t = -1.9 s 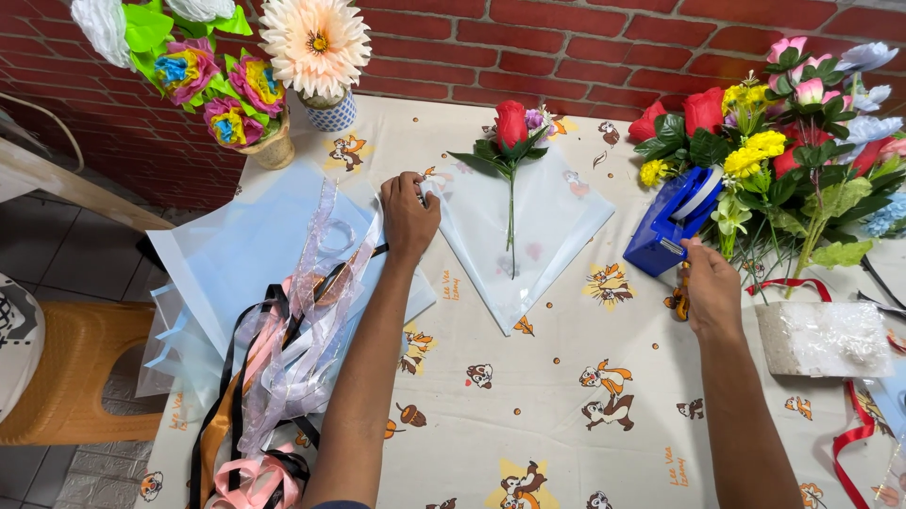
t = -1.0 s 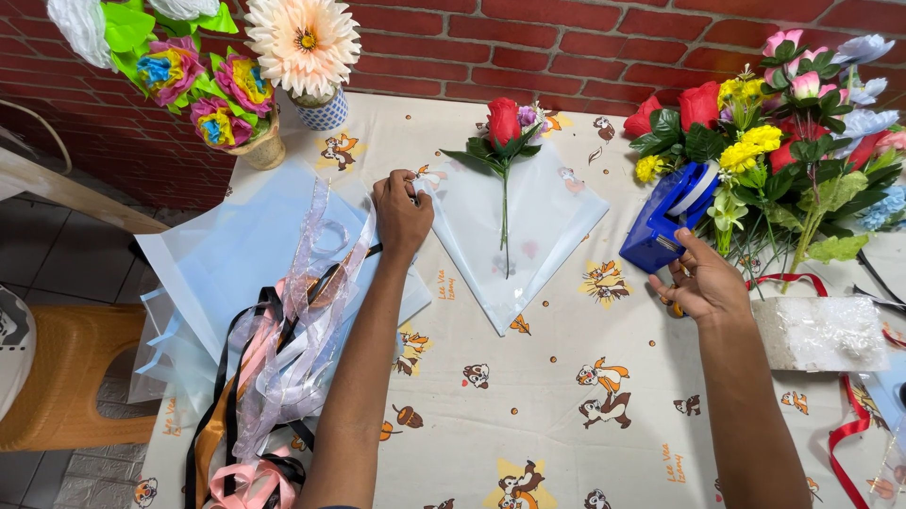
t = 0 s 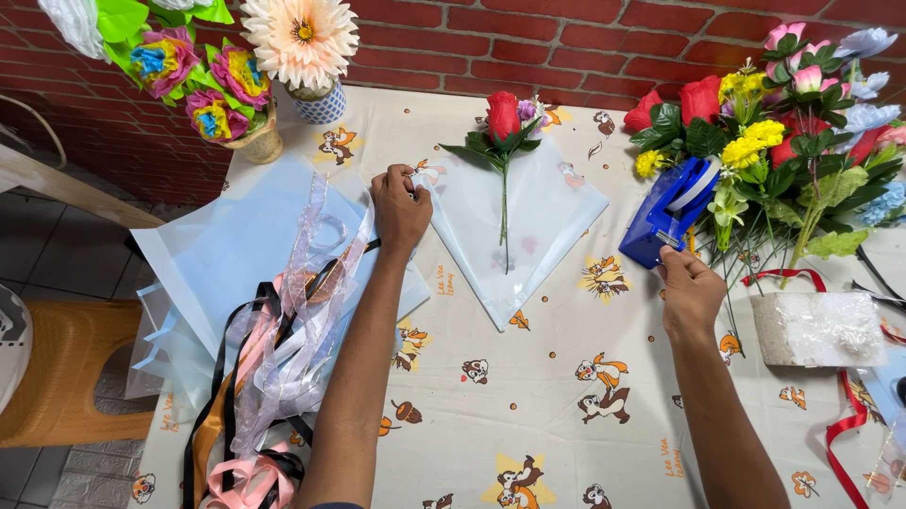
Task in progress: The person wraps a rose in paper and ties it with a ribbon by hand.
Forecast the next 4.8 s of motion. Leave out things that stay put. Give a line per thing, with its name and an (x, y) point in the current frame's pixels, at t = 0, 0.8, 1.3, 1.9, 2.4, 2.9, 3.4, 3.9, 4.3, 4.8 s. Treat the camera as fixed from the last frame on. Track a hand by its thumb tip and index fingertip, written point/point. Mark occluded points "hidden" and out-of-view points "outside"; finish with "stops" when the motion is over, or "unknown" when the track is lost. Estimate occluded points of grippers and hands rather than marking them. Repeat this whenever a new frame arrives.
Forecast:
small piece of clear tape: (667, 245) (516, 194) (428, 165) (423, 169) (422, 176) (424, 179) hidden hidden hidden hidden
left hand: (418, 190)/(412, 175) (417, 190)/(409, 175) (418, 189)/(408, 172) (419, 191)/(409, 173) (415, 190)/(406, 172) (416, 190)/(408, 173) (423, 178)/(410, 171) (444, 189)/(416, 164) (452, 192)/(416, 157) (490, 247)/(446, 203)
right hand: (662, 250)/(661, 253) (487, 232)/(484, 224) (438, 178)/(433, 158) (429, 182)/(433, 162) (424, 176)/(455, 165) (434, 182)/(458, 171) (550, 221)/(547, 213) (564, 262)/(578, 248) (547, 268)/(566, 245) (522, 267)/(569, 228)

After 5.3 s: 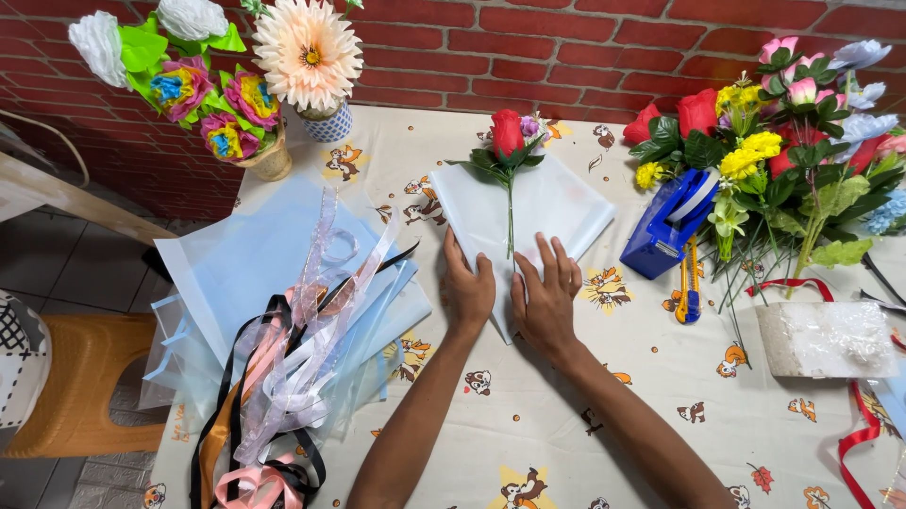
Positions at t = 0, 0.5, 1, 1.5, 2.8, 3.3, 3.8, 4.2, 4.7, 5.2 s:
light blue wrapping paper sheet: (518, 229) (520, 230) (520, 229) (509, 225) (508, 227) (512, 228) (512, 224) (514, 233) (504, 252) (500, 260)
left hand: (483, 258)/(450, 226) (480, 249)/(465, 220) (501, 263)/(478, 221) (497, 258)/(488, 224) (494, 257)/(501, 235) (504, 263)/(488, 236) (500, 253)/(489, 236) (500, 251)/(484, 235) (466, 231)/(494, 226) (476, 235)/(509, 228)
right hand: (515, 275)/(515, 258) (558, 256)/(567, 236) (542, 280)/(576, 245) (513, 284)/(514, 258) (512, 287)/(516, 259) (519, 288)/(534, 271) (517, 305)/(531, 283) (525, 304)/(521, 297) (506, 335)/(511, 314) (503, 352)/(510, 328)

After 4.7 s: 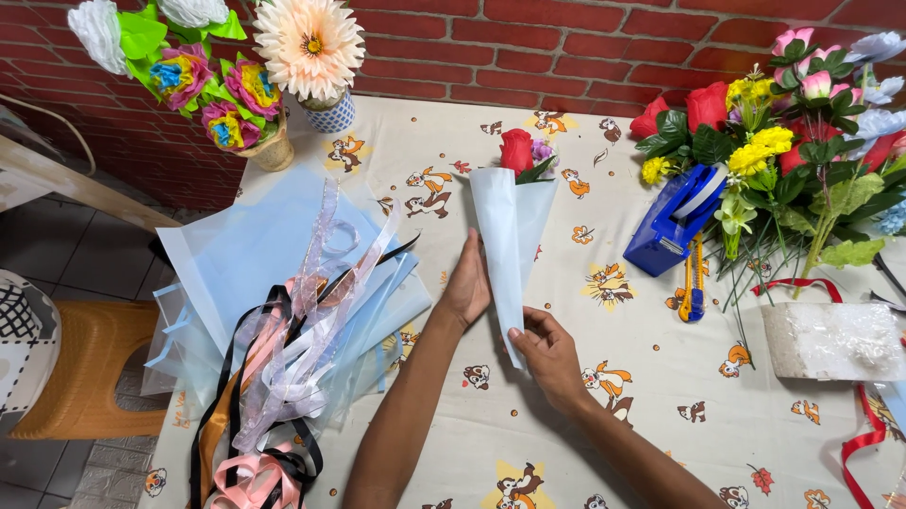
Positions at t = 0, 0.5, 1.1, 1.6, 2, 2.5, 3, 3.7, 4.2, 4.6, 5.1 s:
light blue wrapping paper sheet: (511, 247) (507, 256) (523, 253) (518, 255) (508, 260) (542, 252) (532, 264) (530, 268) (525, 270) stops
red rose with small purple flower sprig: (520, 156) (520, 161) (515, 151) (503, 154) (491, 166) (514, 164) (493, 181) (496, 178) (491, 185) (489, 185) (485, 189)
left hand: (473, 225)/(502, 221) (483, 230)/(516, 223) (482, 198)/(531, 196) (470, 187)/(522, 185) (447, 167)/(503, 161) (449, 153)/(418, 139) (505, 222)/(486, 209) (501, 223)/(491, 213) (496, 233)/(486, 226) (501, 232)/(473, 232) (504, 234)/(464, 229)
right hand: (511, 332)/(517, 311) (508, 349)/(516, 324) (539, 350)/(539, 328) (555, 341)/(552, 338) (553, 348)/(552, 347) (598, 333)/(596, 331) (590, 338)/(589, 341) (577, 347)/(576, 346) (577, 362)/(575, 358) (576, 367)/(576, 359) (574, 374)/(573, 365)

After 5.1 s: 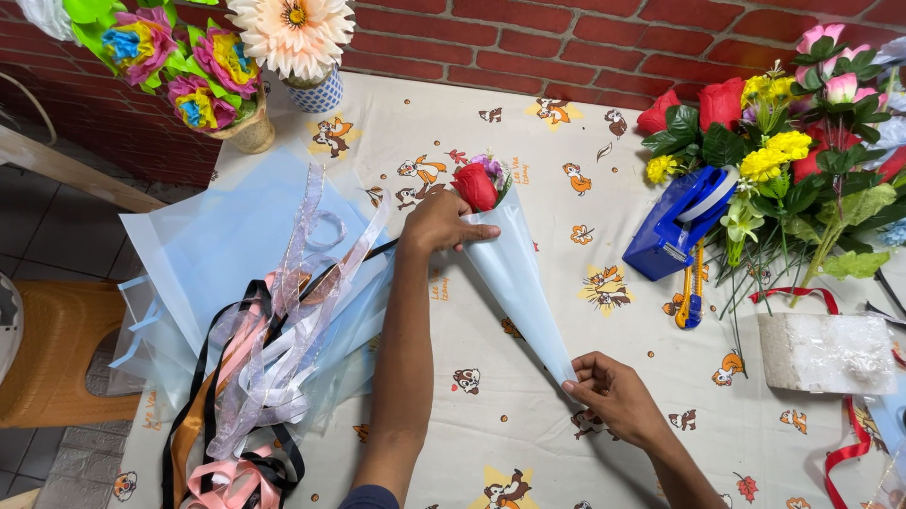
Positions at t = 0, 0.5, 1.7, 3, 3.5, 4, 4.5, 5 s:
left hand: (498, 235)/(455, 228) (496, 232)/(452, 228) (494, 231)/(452, 226) (493, 230)/(453, 227) (491, 227)/(452, 225) (492, 226)/(449, 222) (490, 219)/(472, 220) (488, 226)/(448, 220)
right hand: (565, 385)/(565, 374) (564, 402)/(567, 393) (580, 393)/(581, 394) (565, 402)/(567, 397) (572, 390)/(569, 379) (567, 388)/(568, 378) (562, 385)/(563, 368) (568, 385)/(571, 371)

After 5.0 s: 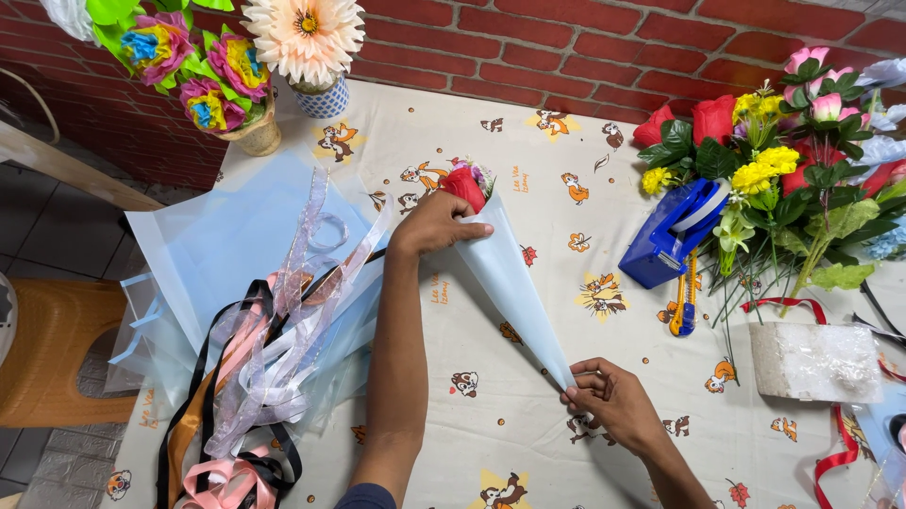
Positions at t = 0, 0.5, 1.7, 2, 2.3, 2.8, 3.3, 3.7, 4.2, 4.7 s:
light blue wrapping paper sheet: (510, 280) (520, 278) (528, 273) (527, 274) (526, 275) (524, 278) (525, 279) (537, 278) (537, 276) (534, 259)
red rose with small purple flower sprig: (466, 187) (469, 178) (478, 167) (468, 171) (466, 171) (462, 173) (459, 173) (472, 165) (470, 165) (474, 155)
left hand: (491, 232)/(452, 225) (496, 223)/(456, 220) (502, 217)/(493, 227) (499, 215)/(479, 227) (507, 220)/(499, 214) (507, 225)/(505, 229) (500, 213)/(493, 216) (529, 208)/(509, 189) (519, 217)/(506, 226) (520, 204)/(518, 206)
right hand: (566, 390)/(568, 376) (576, 386)/(576, 372) (579, 383)/(579, 371) (581, 384)/(579, 371) (583, 384)/(581, 371) (584, 384)/(580, 373) (583, 382)/(581, 369) (585, 382)/(583, 372) (591, 379)/(587, 368) (592, 371)/(591, 357)

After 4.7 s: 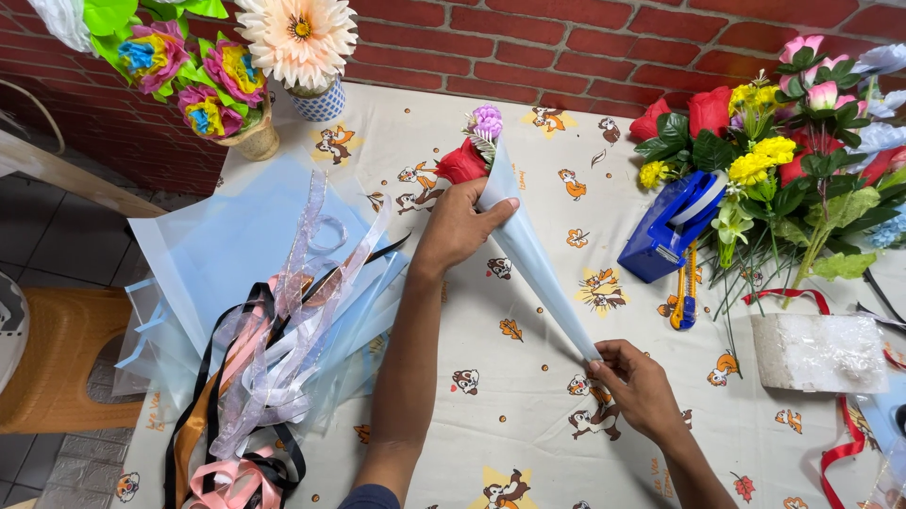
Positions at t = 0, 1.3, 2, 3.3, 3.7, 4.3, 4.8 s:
light blue wrapping paper sheet: (531, 256) (514, 240) (509, 245) (500, 244) (500, 245) (504, 245) (528, 255)
red rose with small purple flower sprig: (469, 154) (444, 144) (435, 147) (428, 149) (427, 151) (430, 149) (462, 154)
left hand: (514, 201)/(512, 203) (494, 192)/(491, 199) (483, 192)/(481, 199) (481, 191)/(471, 202) (482, 190)/(467, 200) (487, 188)/(469, 202) (517, 206)/(503, 207)
right hand: (592, 366)/(591, 352) (600, 350)/(600, 354) (600, 358)/(600, 368) (587, 359)/(582, 353) (589, 359)/(585, 343) (692, 321)/(666, 331) (684, 245)/(678, 252)

